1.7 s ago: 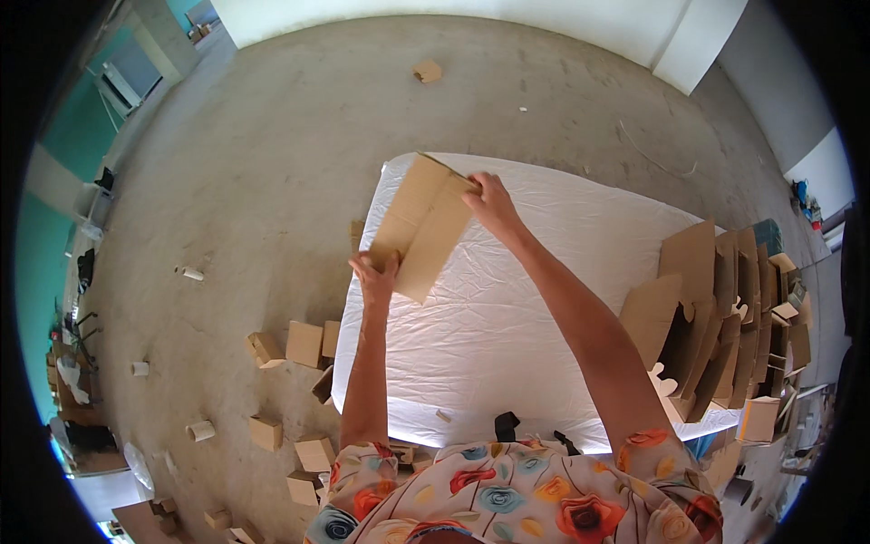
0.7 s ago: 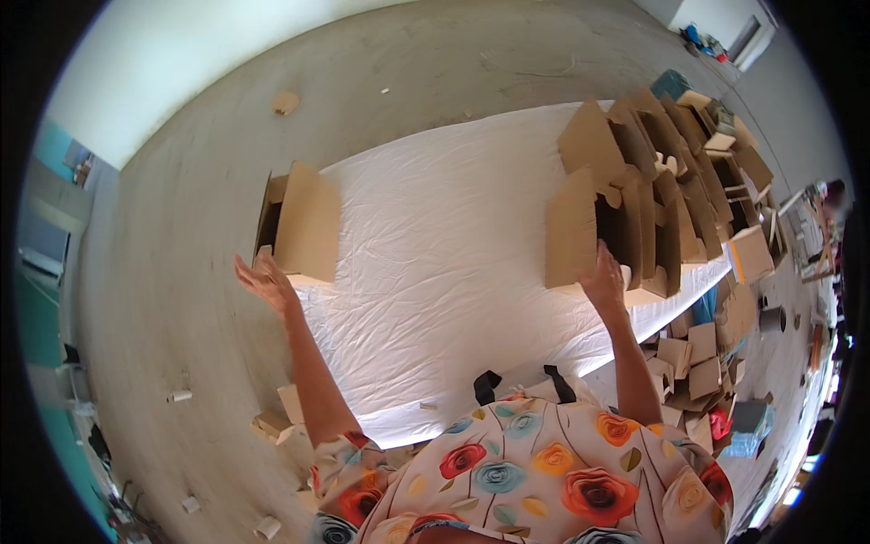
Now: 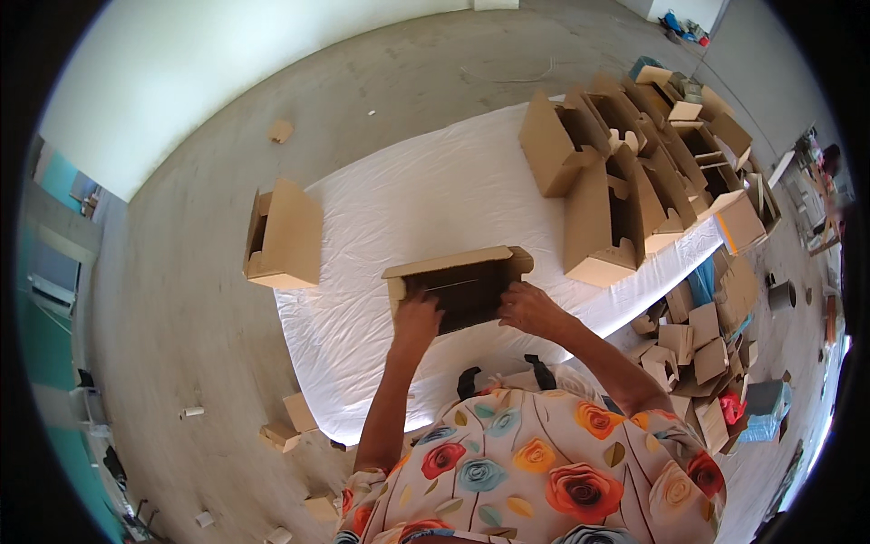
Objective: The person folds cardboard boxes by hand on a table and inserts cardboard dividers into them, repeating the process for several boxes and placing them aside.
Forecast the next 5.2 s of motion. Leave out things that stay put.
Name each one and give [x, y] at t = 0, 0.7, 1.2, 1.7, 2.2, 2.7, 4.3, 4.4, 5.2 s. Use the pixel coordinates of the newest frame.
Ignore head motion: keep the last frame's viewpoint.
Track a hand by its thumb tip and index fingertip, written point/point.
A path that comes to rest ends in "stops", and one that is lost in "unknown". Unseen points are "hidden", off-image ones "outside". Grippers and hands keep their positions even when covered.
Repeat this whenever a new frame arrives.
brown cardboard box: [457, 288] [430, 299] [424, 292] [423, 285] [420, 273] [419, 269] [416, 262] [416, 261] [423, 264]
brown cardboard box: [600, 224] [592, 227] [597, 229] [595, 221] [575, 232] stops
small pale carton insert: hidden hidden hidden hidden [616, 219] [583, 186] [428, 257] [428, 257] hidden
left hand: [439, 313]/[436, 301] [392, 324]/[371, 295] [384, 327]/[360, 306] [380, 321]/[357, 296] [375, 312]/[359, 282] [378, 310]/[360, 274] [405, 269]/[367, 245] [405, 270]/[370, 245] [411, 294]/[386, 276]
right hand: [506, 323]/[501, 315] [606, 208]/[603, 210] [564, 198]/[572, 190] [590, 205]/[597, 188] [609, 235]/[600, 203] [610, 193]/[635, 150] [481, 268]/[478, 259] [480, 268]/[478, 259] [471, 253]/[485, 231]

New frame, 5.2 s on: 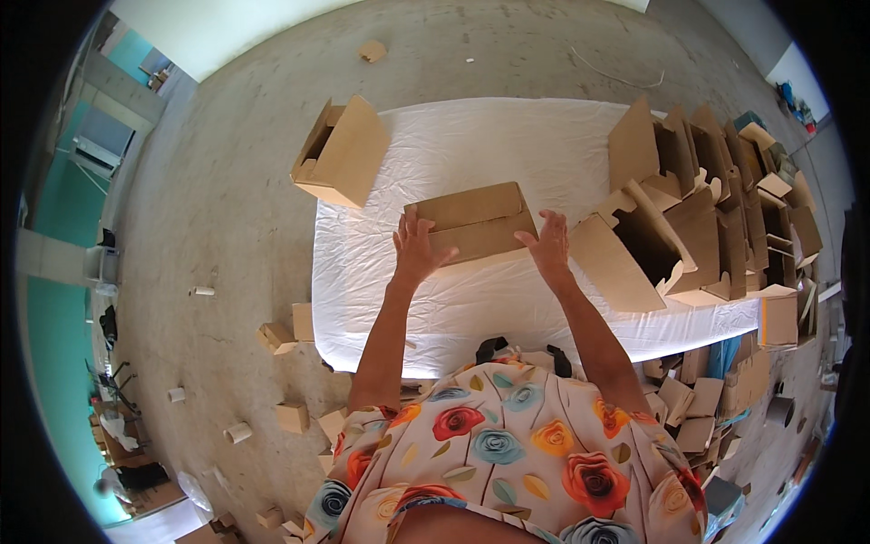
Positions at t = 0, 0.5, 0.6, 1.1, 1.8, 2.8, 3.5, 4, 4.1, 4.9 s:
brown cardboard box: [470, 224] [472, 228] [464, 228] [336, 270] [323, 253] stops
brown cardboard box: [631, 250] [631, 250] [631, 250] [631, 250] [631, 250] [504, 252] [503, 256] [481, 230] stops
brown cardboard box: [643, 148] [643, 148] [643, 148] [643, 148] [643, 148] [643, 148] [639, 170] [623, 197] stops
left hand: [448, 249]/[430, 224] [440, 238]/[411, 205] [429, 247]/[402, 216] [325, 309]/[297, 294] [313, 288]/[275, 284] [491, 296]/[473, 258] [491, 297]/[446, 264] [443, 295]/[426, 271] [441, 293]/[424, 270] [446, 288]/[438, 279]
right hand: [521, 231]/[542, 214] [520, 230]/[525, 234] [511, 229]/[514, 228] [364, 245]/[371, 230] [546, 245]/[550, 219] [625, 198]/[634, 186] [625, 197]/[631, 174] [652, 216]/[649, 216] [642, 186]/[640, 184] [661, 191]/[674, 164]

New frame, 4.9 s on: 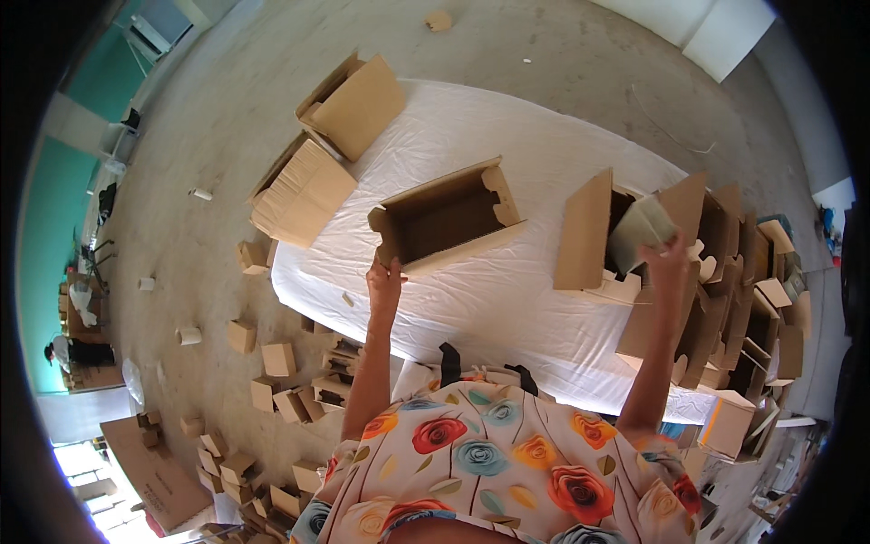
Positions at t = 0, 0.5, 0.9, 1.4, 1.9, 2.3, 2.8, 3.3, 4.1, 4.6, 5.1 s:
brown cardboard box: [446, 219] [452, 254] [463, 252] [469, 251] [470, 247] [472, 248] [473, 251] [463, 243] [336, 223] stops
brown cardboard box: [597, 241] [597, 241] [597, 241] [597, 241] [597, 241] [597, 241] [597, 241] [597, 241] [597, 241] [605, 241] [524, 289]
small pale carton insert: [640, 231] [464, 260] [441, 268] [441, 268] [441, 268] [441, 268] hidden hidden hidden hidden hidden
left hand: [395, 258]/[392, 248] [404, 268]/[407, 272] [399, 278]/[397, 260] [412, 297]/[405, 258] [423, 286]/[421, 267] [423, 259]/[397, 206] [423, 256]/[424, 233] [410, 261]/[409, 237] [315, 263]/[297, 248] [346, 263]/[329, 238] [491, 300]/[494, 295]
right hand: [645, 247]/[671, 227] [488, 289]/[509, 235] [522, 299]/[535, 268] [530, 294]/[534, 265] [513, 290]/[527, 262] [517, 272]/[533, 256] [516, 273]/[541, 258] [511, 259]/[517, 254] [405, 226]/[413, 193] [575, 285]/[586, 278] [580, 353]/[578, 342]

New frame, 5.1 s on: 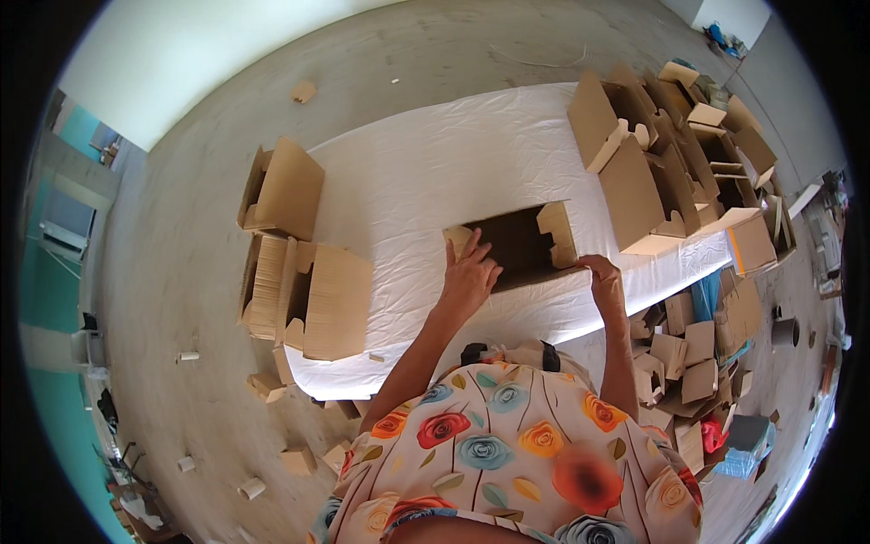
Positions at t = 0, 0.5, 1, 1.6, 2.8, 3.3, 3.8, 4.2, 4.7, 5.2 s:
brown cardboard box: [514, 249] [505, 235] [504, 234] [533, 231] [528, 227] [526, 229] [527, 228] [525, 227] [523, 224] [530, 228]
small white carton insert: hidden hidden hidden hidden hidden hidden [658, 169] [650, 158] [545, 227] [545, 227]
left hand: [495, 272]/[494, 266] [474, 276]/[468, 251] [452, 259]/[442, 230] [483, 273]/[469, 248] [483, 269]/[469, 246] [482, 270]/[469, 247] [480, 271]/[468, 249] [481, 266]/[469, 242] [476, 267]/[460, 237] [499, 260]/[499, 253]
right hand: [592, 265]/[585, 257] [521, 252]/[530, 225] [554, 230]/[564, 218] [640, 194]/[643, 187] [607, 206]/[609, 200] [607, 208]/[608, 203] [650, 189]/[659, 164] [659, 184]/[669, 154] [604, 208]/[603, 189] [595, 229]/[582, 205]

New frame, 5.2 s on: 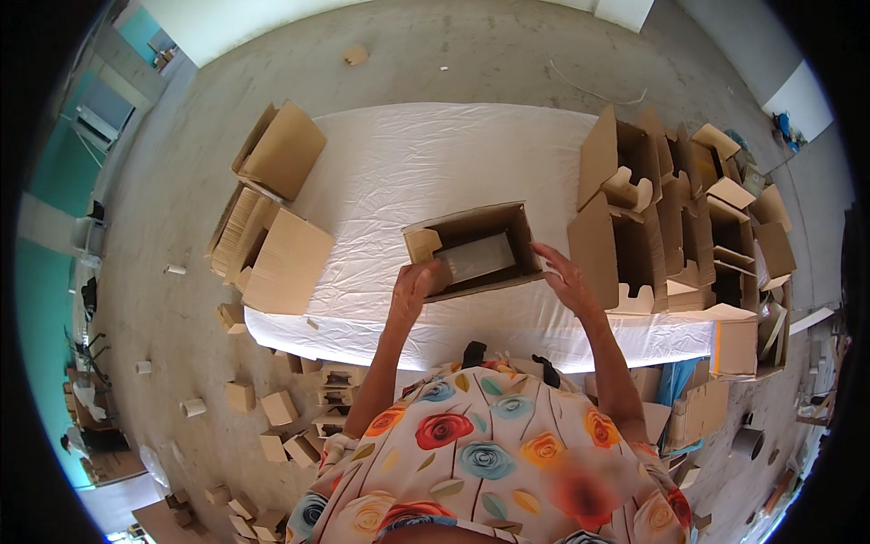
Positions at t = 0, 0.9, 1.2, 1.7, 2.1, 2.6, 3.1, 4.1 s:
brown cardboard box: [474, 252] [470, 253] [469, 251] [472, 249] [461, 239] [335, 156] [323, 159] [323, 159]
left hand: [428, 273]/[436, 267] [420, 251]/[417, 248] [430, 257]/[420, 251] [428, 257]/[419, 254] [417, 251]/[403, 241] [314, 190]/[300, 198] [291, 182]/[275, 195] [486, 282]/[494, 264]
right hand: [544, 274]/[537, 245] [524, 258]/[532, 249] [522, 250]/[534, 242] [522, 249]/[538, 242] [514, 225]/[514, 225] [368, 120]/[372, 113] [402, 164]/[404, 145] [601, 280]/[602, 277]

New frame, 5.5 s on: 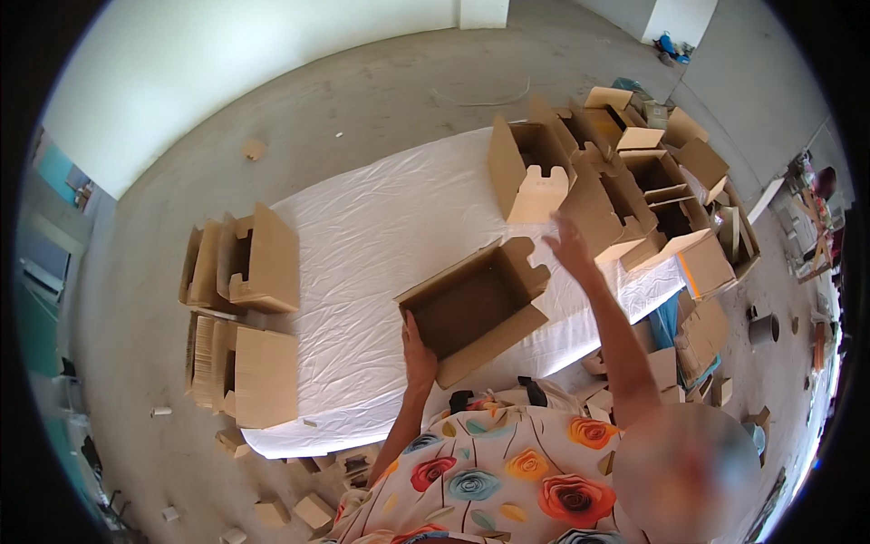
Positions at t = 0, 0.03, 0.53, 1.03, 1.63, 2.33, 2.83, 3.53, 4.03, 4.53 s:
brown cardboard box: [472, 309] [468, 309] [463, 311] [461, 311] [464, 311] [466, 309] [460, 307] [456, 299] stops
brown cardboard box: [529, 167] [529, 167] [529, 165] [528, 191] [521, 196] [533, 190] stops
small pale carton insert: hidden hidden [570, 163] [570, 163] [567, 178] [565, 190] [457, 313] [457, 313] hidden hidden
left hand: [422, 349]/[408, 311] [420, 349]/[406, 311] [408, 352]/[397, 315] [407, 352]/[396, 315] [414, 353]/[400, 316] [410, 345]/[396, 311] [406, 357]/[366, 340] [437, 356]/[414, 337] [424, 323]/[383, 293] [454, 348]/[423, 311]
right hand: [544, 240]/[553, 215] [544, 228]/[551, 202] [545, 194]/[543, 191] [528, 190]/[528, 189] [504, 210]/[507, 201] [559, 231]/[568, 180] [534, 285]/[526, 254] [516, 306]/[508, 290] [505, 294]/[509, 267] [506, 286]/[497, 283]

